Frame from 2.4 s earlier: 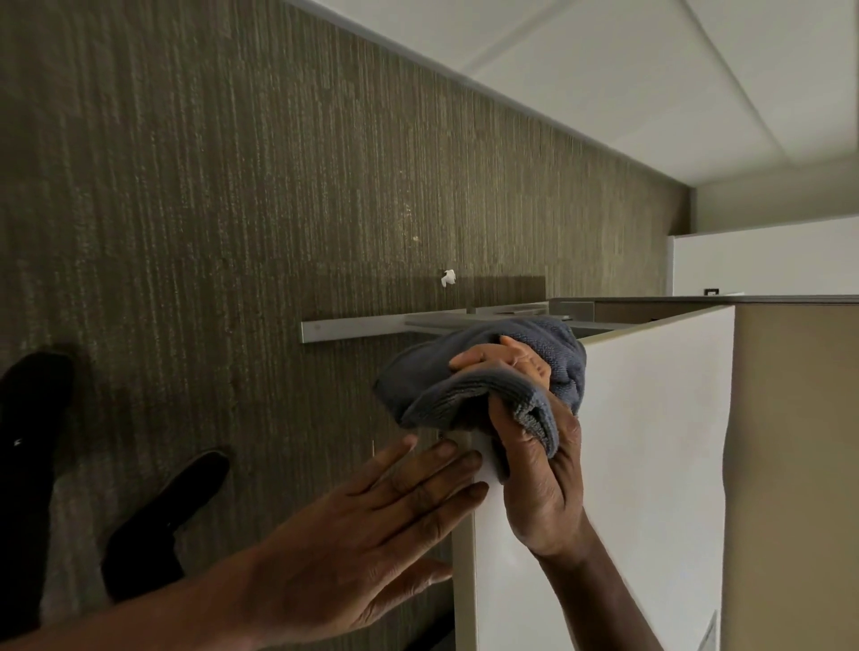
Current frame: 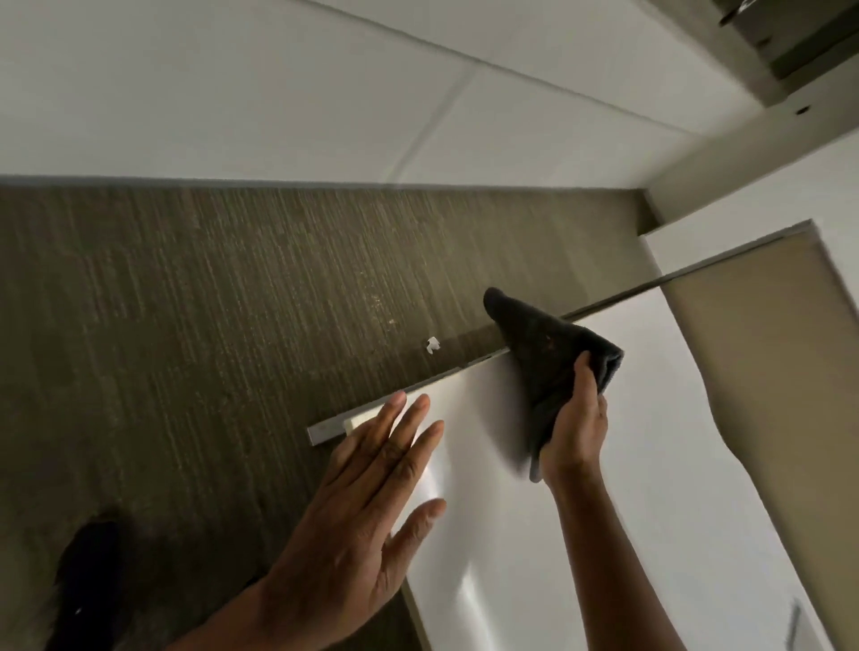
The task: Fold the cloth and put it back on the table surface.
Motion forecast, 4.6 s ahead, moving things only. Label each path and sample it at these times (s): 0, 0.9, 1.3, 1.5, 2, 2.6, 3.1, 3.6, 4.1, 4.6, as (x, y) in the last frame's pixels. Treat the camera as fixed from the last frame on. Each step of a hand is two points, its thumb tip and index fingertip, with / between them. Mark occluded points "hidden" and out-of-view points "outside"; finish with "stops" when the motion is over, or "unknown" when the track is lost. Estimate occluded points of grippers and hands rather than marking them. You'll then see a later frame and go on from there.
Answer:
blue-gray cloth: (548, 360) (547, 440) (550, 441) (550, 461) (533, 460) (528, 430) (664, 449) (749, 431) (746, 366) (723, 337)
left hand: (441, 498)/(435, 419) (488, 392)/(485, 426) (501, 426)/(490, 416) (503, 423)/(506, 412) (510, 420)/(498, 399) (515, 373)/(504, 354) (646, 385)/(657, 387) (735, 372)/(749, 371) (730, 320)/(743, 324) (701, 303)/(709, 305)
right hand: (578, 357)/(558, 359) (497, 456)/(476, 418) (483, 498)/(510, 402) (536, 540)/(569, 437) (535, 532)/(473, 560) (566, 485)/(564, 477) (679, 518)/(683, 494) (749, 488)/(759, 472) (747, 414)/(761, 406) (728, 375)/(743, 368)

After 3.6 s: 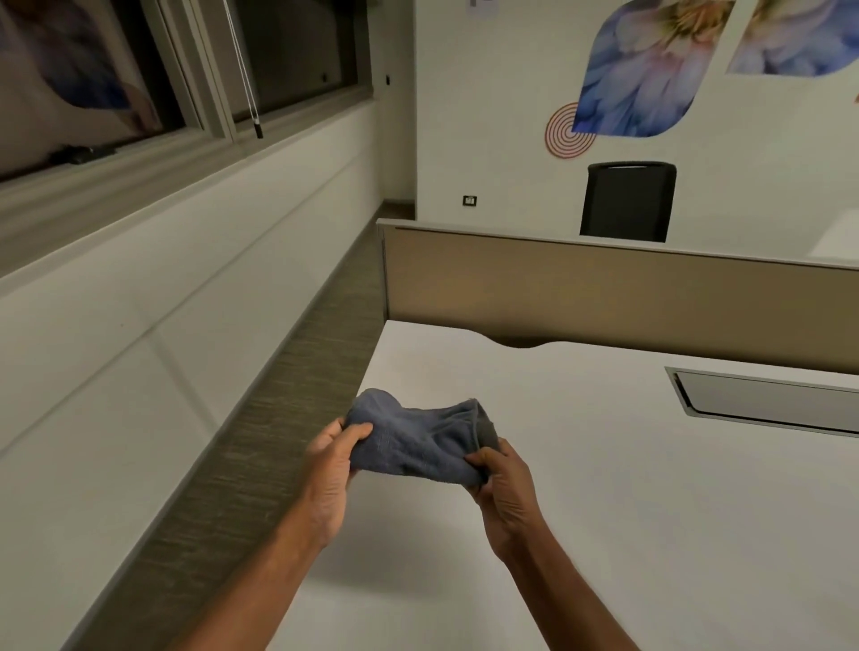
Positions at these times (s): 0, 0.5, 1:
blue-gray cloth: (423, 439) (420, 362) (418, 333)
left hand: (370, 428)/(375, 418) (381, 353)/(387, 347) (385, 332)/(390, 328)
right hand: (467, 463)/(465, 441) (454, 383)/(455, 367) (447, 347)/(449, 332)

